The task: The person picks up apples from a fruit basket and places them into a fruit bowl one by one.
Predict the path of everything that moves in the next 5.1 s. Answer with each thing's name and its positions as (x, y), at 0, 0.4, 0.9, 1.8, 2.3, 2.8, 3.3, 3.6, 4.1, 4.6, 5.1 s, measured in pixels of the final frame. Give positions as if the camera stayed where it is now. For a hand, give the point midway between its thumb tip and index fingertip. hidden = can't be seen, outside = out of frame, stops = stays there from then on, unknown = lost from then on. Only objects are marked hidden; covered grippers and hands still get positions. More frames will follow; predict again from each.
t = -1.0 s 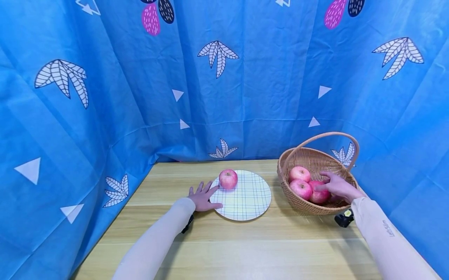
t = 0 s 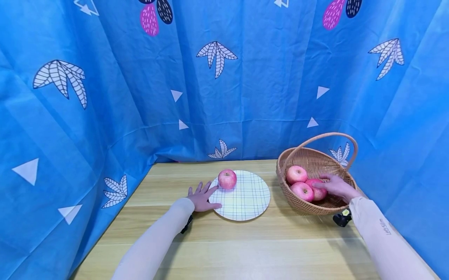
red apple: (316, 190) (315, 189) (316, 188) (315, 188) (316, 189) (316, 189) (317, 187) (317, 186) (318, 183) (318, 179) (318, 177)
right hand: (314, 182) (313, 181) (312, 182) (310, 185) (310, 185) (309, 185) (311, 185) (312, 183) (313, 178) (315, 173) (317, 171)

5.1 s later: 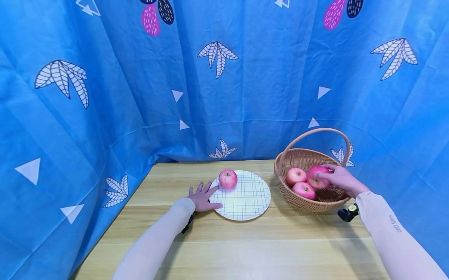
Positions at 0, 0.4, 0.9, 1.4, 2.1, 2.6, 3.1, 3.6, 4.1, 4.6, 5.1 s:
red apple: (319, 177) (316, 176) (312, 175) (308, 175) (298, 173) (290, 173) (278, 176) (268, 176) (264, 176) (261, 176) (257, 176)
right hand: (317, 172) (312, 170) (310, 168) (304, 169) (294, 167) (285, 169) (272, 170) (261, 170) (257, 170) (255, 171) (250, 172)

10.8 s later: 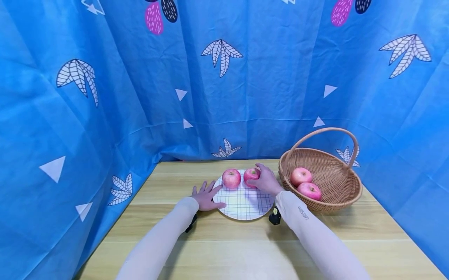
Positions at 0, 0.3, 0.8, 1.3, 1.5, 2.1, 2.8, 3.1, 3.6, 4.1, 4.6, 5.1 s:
right hand: (249, 172) (248, 173) (248, 175) (255, 175) (259, 176) (269, 180) (288, 177) (295, 174) (299, 167) (300, 163) stops

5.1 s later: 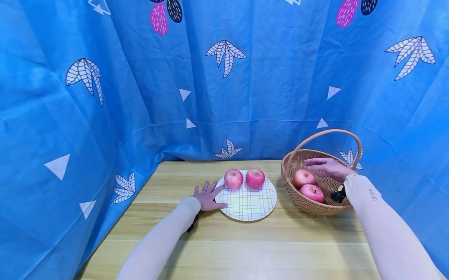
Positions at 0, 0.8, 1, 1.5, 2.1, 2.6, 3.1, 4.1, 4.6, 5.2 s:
pale pink apple: (304, 178) (304, 178) (304, 178) (303, 178) (303, 177) (303, 176) (303, 176) (303, 175) (305, 174) (312, 174)
right hand: (306, 165) (302, 170) (300, 171) (301, 174) (298, 174) (298, 173) (298, 173) (298, 173) (300, 172) (306, 170)

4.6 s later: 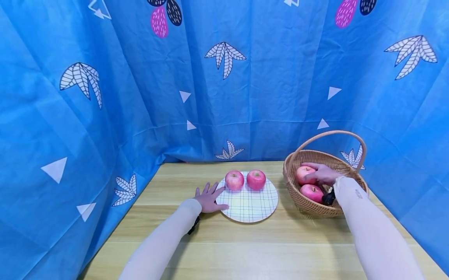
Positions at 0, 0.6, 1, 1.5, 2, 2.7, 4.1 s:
pale pink apple: (306, 175) (312, 174) (317, 174) (318, 173) (320, 171) (326, 171) (311, 174)
right hand: (300, 173) (307, 171) (311, 170) (313, 169) (315, 168) (320, 169) (305, 174)

